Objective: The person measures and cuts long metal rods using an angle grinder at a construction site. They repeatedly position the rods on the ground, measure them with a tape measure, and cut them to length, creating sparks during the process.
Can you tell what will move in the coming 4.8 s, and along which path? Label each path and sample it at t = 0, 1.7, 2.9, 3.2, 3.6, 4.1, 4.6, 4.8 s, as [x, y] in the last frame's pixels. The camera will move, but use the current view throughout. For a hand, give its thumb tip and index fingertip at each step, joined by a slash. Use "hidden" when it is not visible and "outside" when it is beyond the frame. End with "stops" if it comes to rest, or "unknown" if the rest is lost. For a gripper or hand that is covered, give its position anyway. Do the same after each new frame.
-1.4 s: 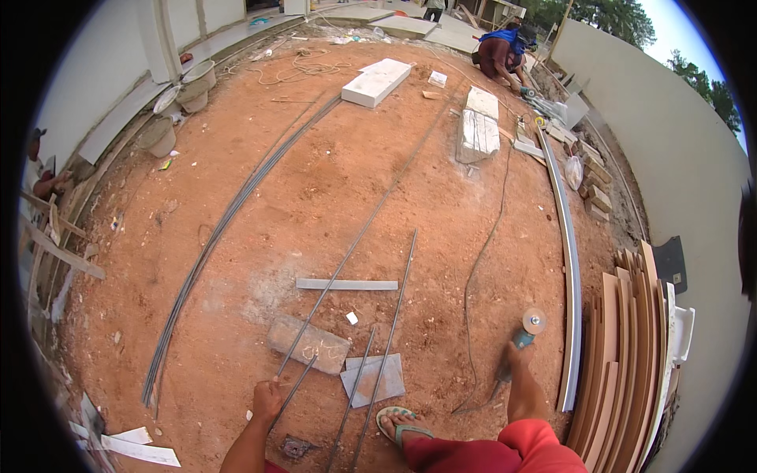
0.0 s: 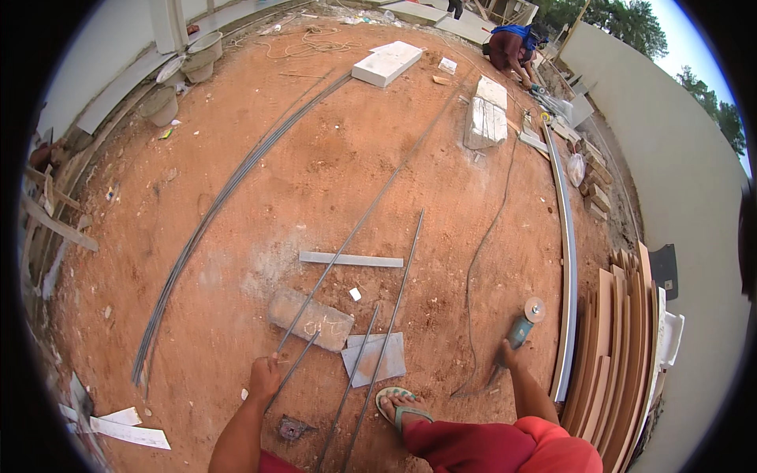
long steel rod: [331, 263] outside [132, 296] [253, 356] [245, 351] [138, 267] [246, 368] [245, 371]
shorter steel rod: hidden hidden hidden hidden hidden hidden [359, 194] [334, 190]
left hand: [275, 355]/[273, 370] [145, 297]/[150, 323] [135, 320]/[139, 336] [248, 365]/[246, 374] [239, 362]/[239, 373] [123, 320]/[120, 324] [250, 368]/[249, 379] [247, 371]/[248, 383]

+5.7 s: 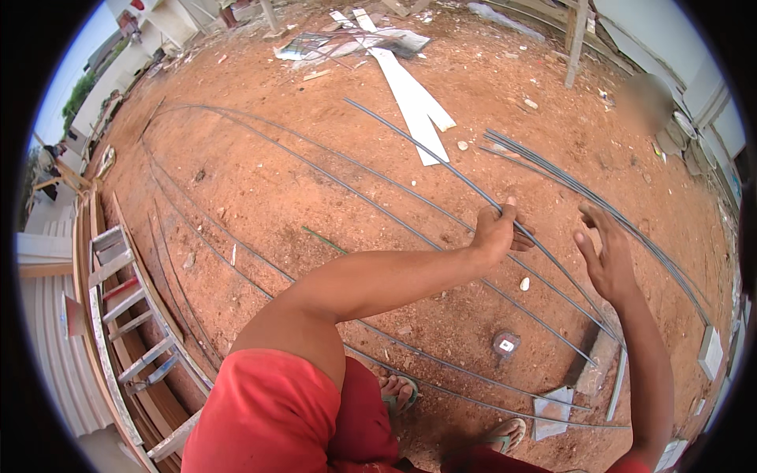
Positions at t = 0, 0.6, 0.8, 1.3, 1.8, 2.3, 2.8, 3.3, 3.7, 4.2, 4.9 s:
shorter steel rod: [520, 228] [434, 234] [409, 260] [402, 269] [476, 329] stops
long steel rod: [390, 338] [390, 338] [390, 338] [390, 338] [390, 338] [386, 361] [368, 320] [424, 334] [387, 293] [376, 284] [442, 325]
long steel rod: [384, 367] [384, 367] [384, 367] [384, 367] [384, 367] [360, 365] [348, 363] [359, 359] [385, 369] stops
left hand: [518, 200]/[525, 221] [344, 172]/[354, 185] [307, 193]/[316, 204] [346, 292]/[343, 279] [333, 307]/[351, 297] [316, 342]/[311, 334] [311, 348]/[306, 341] [324, 335]/[316, 330] [331, 295]/[324, 305] [282, 219]/[296, 222] [330, 261]/[334, 265]
right hand: [579, 239]/[589, 213] [579, 359]/[582, 356] [550, 356]/[553, 353] [493, 334]/[492, 325] [478, 333]/[468, 318] [464, 400]/[470, 386] [490, 365]/[497, 361] [493, 366]/[500, 360] [515, 328]/[521, 321] [524, 361]/[533, 363] [534, 370]/[539, 363]

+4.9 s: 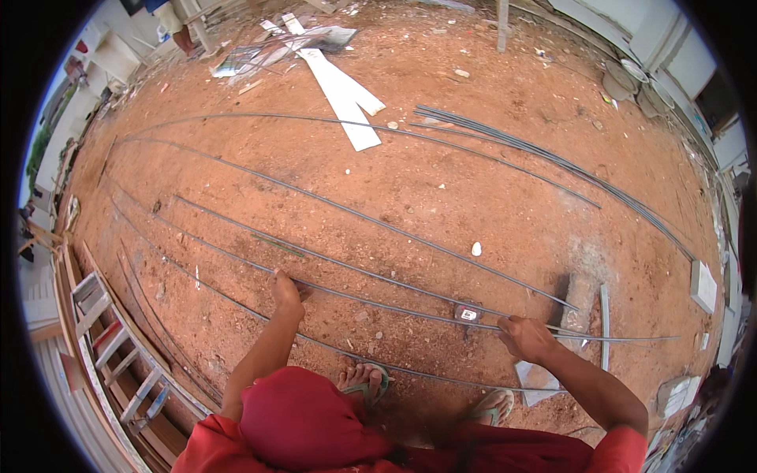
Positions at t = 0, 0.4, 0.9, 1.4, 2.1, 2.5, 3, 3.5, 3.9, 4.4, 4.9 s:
long steel rod: [355, 123] [355, 123] [396, 133] [393, 147] [441, 222] [395, 219] [414, 235] [519, 256] [566, 262] [614, 307] [601, 314]
long steel rod: [384, 306] [430, 317] [458, 344] [479, 334] [473, 269] [457, 290] [467, 269] [571, 266] [591, 266] [628, 309] [625, 318]
left hand: [278, 266]/[284, 269] [378, 174]/[381, 167] [400, 141]/[403, 128] [404, 148]/[400, 145] [445, 225]/[436, 222] [415, 311]/[463, 244] [393, 250]/[394, 226] [496, 259]/[489, 252] [588, 277]/[576, 268] [624, 320]/[613, 309] [443, 270]/[463, 217]
right hand: [501, 337]/[505, 329] [495, 335]/[497, 327] [490, 345]/[491, 333] [507, 335]/[512, 328] [559, 276]/[559, 261] [577, 299]/[589, 294] [583, 304]/[606, 297] [630, 306]/[644, 280] [545, 323]/[553, 313] [567, 278]/[563, 275] [638, 307]/[627, 309]

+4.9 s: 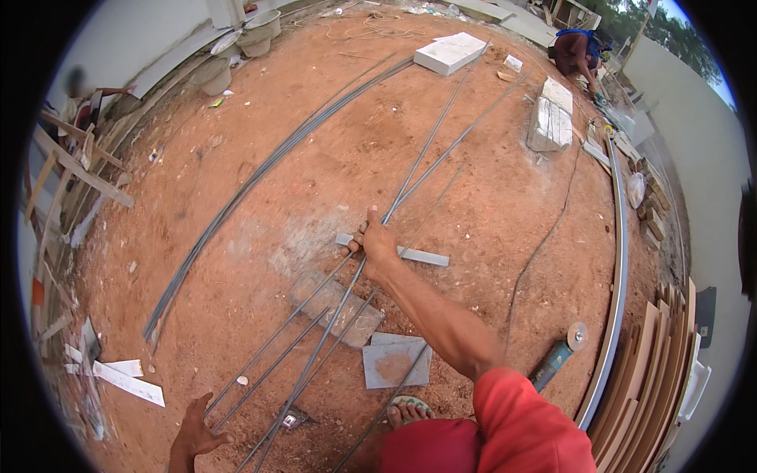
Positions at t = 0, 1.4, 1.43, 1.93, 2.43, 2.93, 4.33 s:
long steel rod: [367, 254] [216, 275] [202, 274] [208, 265] [195, 227] stops
shorter steel rod: [349, 328] [349, 328] [349, 328] [349, 328] [349, 328] [268, 430] [325, 349]
long steel rod: [378, 231] [425, 283] [424, 277] [406, 284] [376, 358] [318, 348] [341, 290]
left hand: [234, 435]/[204, 391] [197, 297]/[189, 319] [189, 295]/[182, 316] [197, 285]/[190, 283] [261, 451]/[254, 452] [240, 462]/[240, 463] [234, 459]/[225, 451]
right hand: [375, 206]/[364, 228] [462, 155]/[463, 156] [459, 154]/[459, 155] [440, 157]/[446, 163] [441, 159]/[447, 144] [431, 154]/[436, 144] [346, 339]/[341, 325]

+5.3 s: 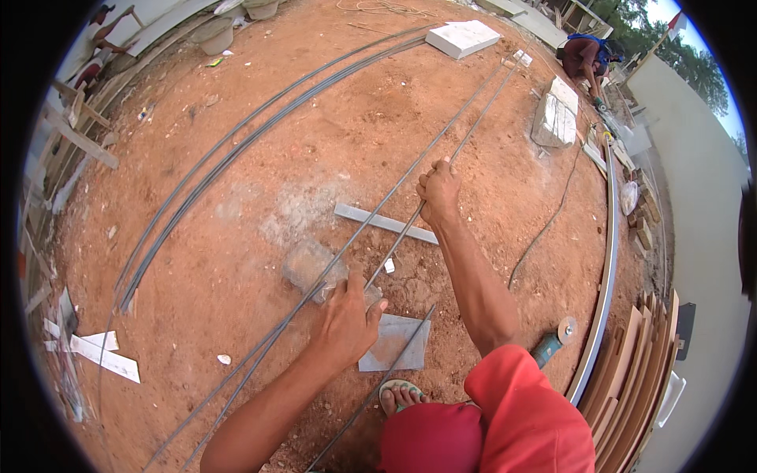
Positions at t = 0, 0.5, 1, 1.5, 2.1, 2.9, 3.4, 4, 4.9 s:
tape measure: [277, 400] [277, 400] [277, 400] [277, 400] [277, 400] [277, 400] [277, 400] [277, 400] [288, 446]
white chalk lump: [224, 358] [224, 358] [224, 358] [224, 358] [224, 358] [224, 358] [224, 358] [225, 360] [189, 364]
shorter steel rod: [408, 227] [429, 194] [417, 188] [378, 232] [369, 242] stops
long steel rod: [219, 384] [219, 384] [219, 384] [219, 384] [219, 384] [221, 362] [187, 351] [175, 357] [175, 357]
left hand: [372, 298]/[355, 279] [387, 270]/[378, 277] [390, 236]/[381, 237] [234, 392]/[233, 382] [224, 420]/[222, 415] [245, 367]/[221, 361] [210, 345]/[201, 337] [231, 364]/[226, 355] [199, 366]/[203, 360]
right hand: [443, 156]/[432, 165] [456, 125]/[452, 131] [425, 158]/[421, 162] [411, 156]/[413, 172] [387, 217]/[397, 228] [322, 380]/[323, 371] [329, 397]/[328, 389] [293, 380]/[306, 377] [304, 447]/[274, 432]

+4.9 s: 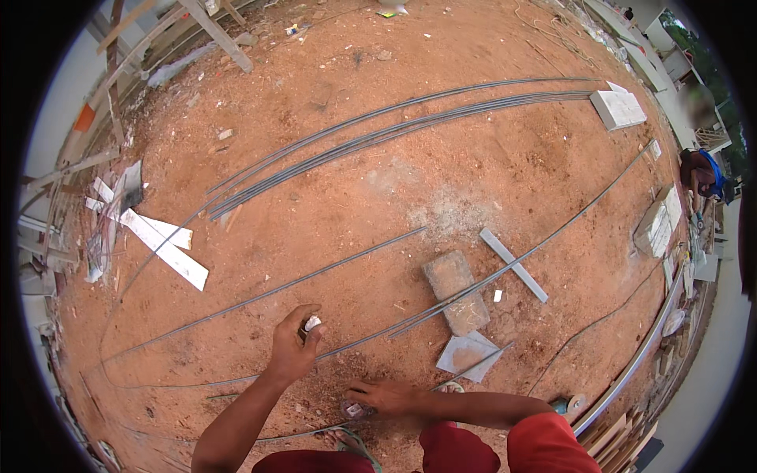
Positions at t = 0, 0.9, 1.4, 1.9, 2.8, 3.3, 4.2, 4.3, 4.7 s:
tape measure: [356, 409] hidden hidden hidden [732, 193] [713, 170] [706, 153] [705, 157] [706, 161]
shorter steel rod: [509, 267] [509, 267] [509, 267] [509, 267] [509, 267] [509, 267] [626, 166] stops

